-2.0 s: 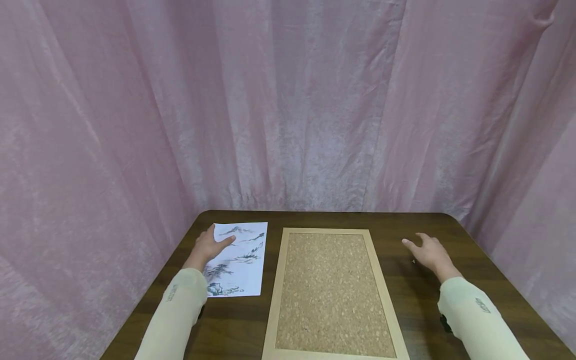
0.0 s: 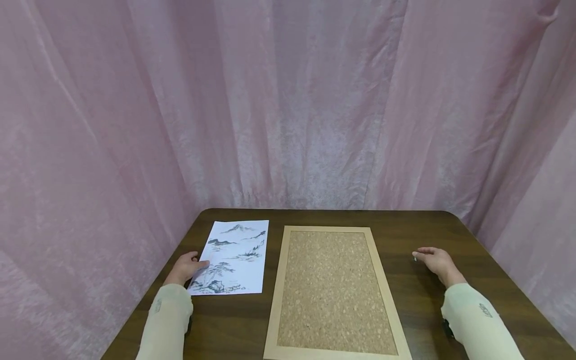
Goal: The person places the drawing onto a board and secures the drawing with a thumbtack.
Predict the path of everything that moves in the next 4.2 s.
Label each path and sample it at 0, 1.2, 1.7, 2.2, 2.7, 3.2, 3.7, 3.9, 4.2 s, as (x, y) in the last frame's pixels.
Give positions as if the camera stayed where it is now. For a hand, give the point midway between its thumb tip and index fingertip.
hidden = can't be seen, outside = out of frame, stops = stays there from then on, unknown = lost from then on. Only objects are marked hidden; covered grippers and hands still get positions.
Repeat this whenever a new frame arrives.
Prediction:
ink landscape drawing on white paper: (233, 256) (234, 256) (233, 256) (231, 254) (231, 233) (255, 229) (288, 233) (289, 235) hidden
small white thumbtack: (415, 258) hidden hidden (414, 261) (413, 261) (413, 261) (414, 262) (401, 254) hidden
left hand: (199, 257) (201, 260) (198, 259) (197, 256) (199, 244) (223, 239) (252, 239) (254, 240) unknown
right hand: (412, 250) (411, 257) (412, 258) (411, 258) (411, 258) (411, 258) (409, 258) (400, 251) unknown

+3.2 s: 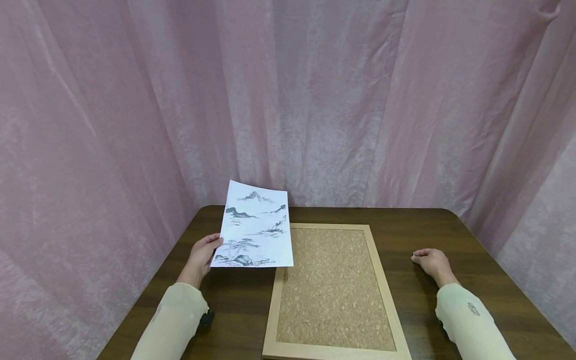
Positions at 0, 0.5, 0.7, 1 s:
ink landscape drawing on white paper: (255, 227) (287, 231) (288, 232) hidden
small white thumbtack: (412, 258) (412, 259) (400, 251) hidden
left hand: (222, 236) (252, 237) (253, 238) unknown
right hand: (410, 255) (408, 255) (399, 248) unknown

